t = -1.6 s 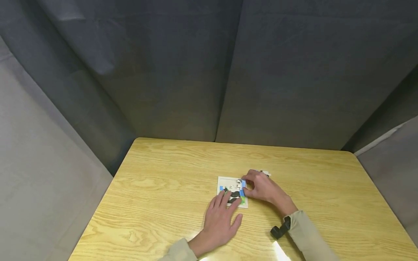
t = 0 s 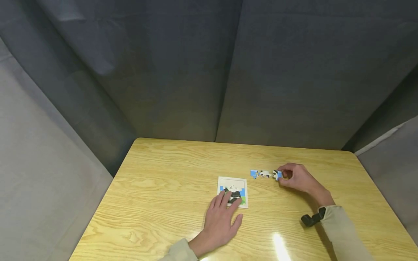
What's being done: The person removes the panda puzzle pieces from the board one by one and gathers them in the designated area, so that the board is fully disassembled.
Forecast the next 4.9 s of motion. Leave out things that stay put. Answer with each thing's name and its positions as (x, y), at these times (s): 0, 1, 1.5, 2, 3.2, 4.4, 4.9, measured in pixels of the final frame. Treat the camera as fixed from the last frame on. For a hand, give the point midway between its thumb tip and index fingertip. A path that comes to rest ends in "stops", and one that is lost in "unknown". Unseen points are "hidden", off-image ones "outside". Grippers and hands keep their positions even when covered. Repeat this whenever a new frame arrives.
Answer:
right hand: (282, 174) (281, 175) (280, 174) (281, 173) (239, 188) (234, 187) (233, 187)

